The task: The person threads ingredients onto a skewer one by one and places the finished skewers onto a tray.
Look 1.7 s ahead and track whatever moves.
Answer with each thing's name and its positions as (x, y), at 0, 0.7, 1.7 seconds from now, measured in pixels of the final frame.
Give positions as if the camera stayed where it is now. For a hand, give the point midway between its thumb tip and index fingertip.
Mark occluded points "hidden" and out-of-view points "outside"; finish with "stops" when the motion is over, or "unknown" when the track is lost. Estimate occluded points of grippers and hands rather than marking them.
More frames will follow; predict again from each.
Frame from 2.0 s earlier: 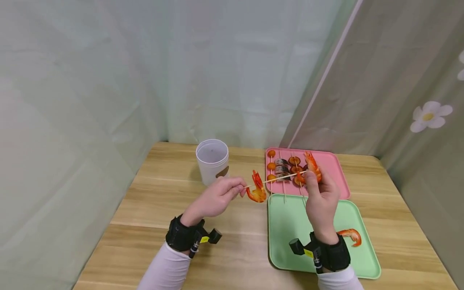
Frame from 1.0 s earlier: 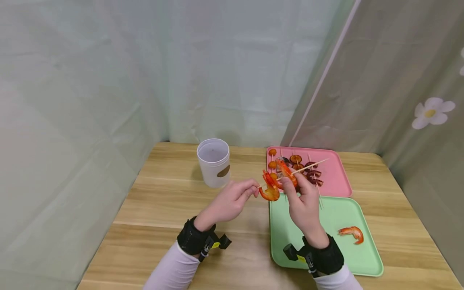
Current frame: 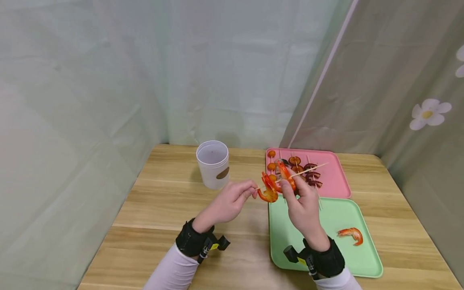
wooden skewer with shrimp: (278, 180) (277, 181) (267, 175)
orange shrimp: (288, 176) (287, 178) (277, 172)
left hand: (248, 194) (247, 193) (240, 187)
right hand: (275, 175) (271, 181) (287, 170)

